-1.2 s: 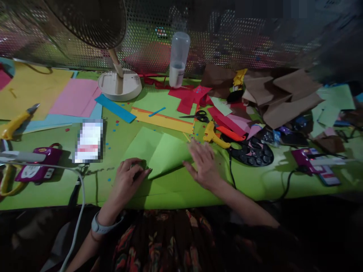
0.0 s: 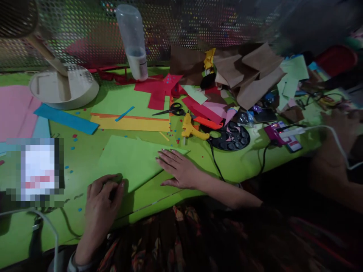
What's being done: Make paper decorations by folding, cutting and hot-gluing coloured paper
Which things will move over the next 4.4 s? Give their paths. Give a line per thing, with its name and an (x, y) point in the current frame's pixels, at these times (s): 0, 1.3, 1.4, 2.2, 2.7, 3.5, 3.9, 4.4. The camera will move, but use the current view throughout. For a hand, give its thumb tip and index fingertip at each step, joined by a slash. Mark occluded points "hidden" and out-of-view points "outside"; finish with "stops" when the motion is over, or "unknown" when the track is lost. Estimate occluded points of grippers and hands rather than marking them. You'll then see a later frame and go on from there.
left hand: (123, 183)/(120, 189) (122, 183)/(120, 190) (123, 183)/(120, 189) (122, 183)/(120, 190) (120, 187)/(130, 169) (128, 190)/(151, 175) (133, 188)/(151, 175) (115, 203)/(143, 184)
right hand: (161, 186)/(157, 160) (160, 182)/(156, 160) (160, 183)/(156, 160) (161, 182)/(157, 159) (161, 180)/(157, 159) (174, 178)/(171, 151) (153, 204)/(150, 168) (177, 183)/(176, 155)

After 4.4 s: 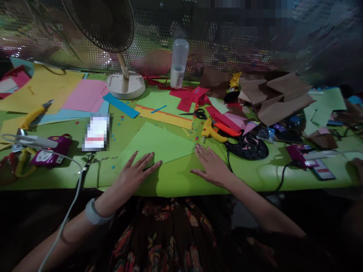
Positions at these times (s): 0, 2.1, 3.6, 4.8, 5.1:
light green paper sheet: (159, 144) (163, 166) (165, 143) stops
right hand: (190, 171)/(193, 149) (194, 137)/(188, 138) (176, 154)/(178, 153) (178, 144)/(182, 151) (178, 145)/(183, 151)

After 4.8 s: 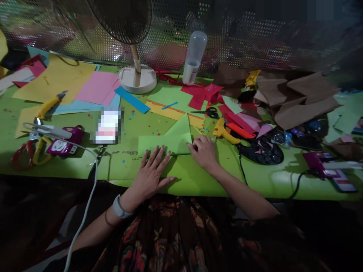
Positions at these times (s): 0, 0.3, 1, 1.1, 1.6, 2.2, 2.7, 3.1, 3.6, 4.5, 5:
left hand: (174, 178)/(173, 154) (175, 177)/(172, 153) (174, 175)/(171, 153) (174, 175)/(171, 153) (173, 174)/(172, 154) (171, 174)/(170, 153) (171, 174)/(168, 156) (168, 175)/(164, 156) (156, 171)/(149, 149) (174, 175)/(172, 151) (160, 167)/(157, 144)
right hand: (188, 143)/(192, 149) (188, 144)/(193, 150) (189, 145)/(193, 150) (189, 145)/(193, 151) (188, 146)/(193, 150) (188, 145)/(193, 151) (172, 166)/(171, 147) (173, 179)/(174, 152) (186, 166)/(187, 146) (169, 152)/(170, 135) (240, 133)/(236, 128)

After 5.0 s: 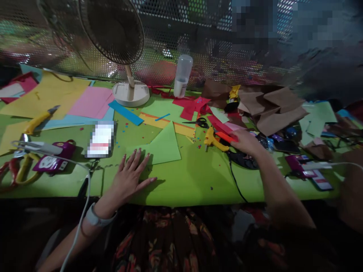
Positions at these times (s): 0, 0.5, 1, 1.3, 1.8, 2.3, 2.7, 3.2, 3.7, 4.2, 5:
orange-red utility knife: (226, 137) (238, 131) (198, 145) (193, 149) (192, 162) (191, 162) (191, 163) (187, 167) (190, 164) (187, 164) (183, 163)
left hand: (154, 179)/(151, 155) (158, 186)/(158, 160) (155, 185)/(155, 159) (157, 187)/(159, 162) (158, 187)/(159, 162) unknown
right hand: (229, 141)/(225, 136) (243, 134)/(241, 133) (203, 144)/(205, 149) (194, 149)/(196, 153) (193, 167)/(191, 160) (195, 166)/(190, 160) (195, 167)/(189, 161) (192, 171)/(187, 163) (194, 168)/(192, 160) (190, 168)/(187, 159) (186, 166)/(184, 158)

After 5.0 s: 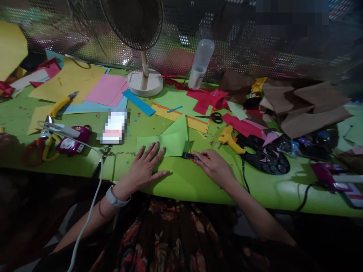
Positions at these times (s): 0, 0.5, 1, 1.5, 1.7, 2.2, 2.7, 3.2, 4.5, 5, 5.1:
orange-red utility knife: (193, 157) (190, 157) (190, 155) (194, 154) (198, 155) (193, 155) (191, 157) (187, 156) (177, 158) (173, 159) (168, 158)
left hand: (167, 172)/(167, 148) (167, 173)/(165, 148) (164, 160)/(159, 133) (167, 162)/(159, 142) (177, 165)/(168, 142) (164, 171)/(162, 148) (164, 172)/(162, 148) (164, 173)/(162, 149) (153, 148)/(156, 148) stops
right hand: (196, 161)/(194, 152) (193, 162)/(190, 153) (196, 160)/(193, 150) (200, 160)/(198, 152) (203, 160)/(200, 152) (197, 159)/(195, 152) (195, 160)/(192, 154) (191, 160)/(189, 154) (181, 162)/(179, 155) (176, 163)/(174, 157) (174, 163)/(173, 156)

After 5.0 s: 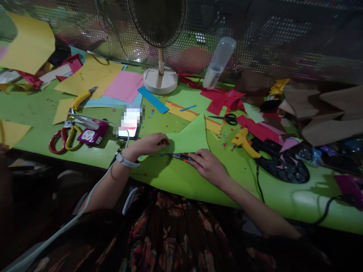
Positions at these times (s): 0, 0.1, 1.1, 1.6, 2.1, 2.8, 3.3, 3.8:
light green paper strip: hidden hidden (184, 144) (192, 118) (247, 106) (246, 109) stops
orange-red utility knife: (186, 157) (182, 156) (237, 117) (249, 123) stops
left hand: (165, 145)/(168, 144) (165, 145)/(168, 145) (168, 148)/(165, 138) (175, 132)/(172, 122) (177, 145)/(178, 130) (164, 148)/(174, 148) (176, 155)/(178, 155) (177, 151)/(174, 153)
right hand: (188, 161)/(186, 155) (186, 161)/(184, 154) (236, 117)/(236, 119) (212, 116)/(207, 114) (258, 105)/(254, 105) (209, 149)/(198, 143) (195, 158)/(193, 156) (194, 153)/(195, 155)

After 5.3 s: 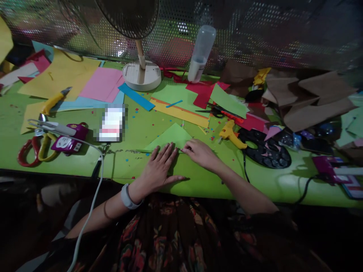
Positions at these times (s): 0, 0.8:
right hand: (182, 150)/(185, 152) (198, 149)/(202, 151)

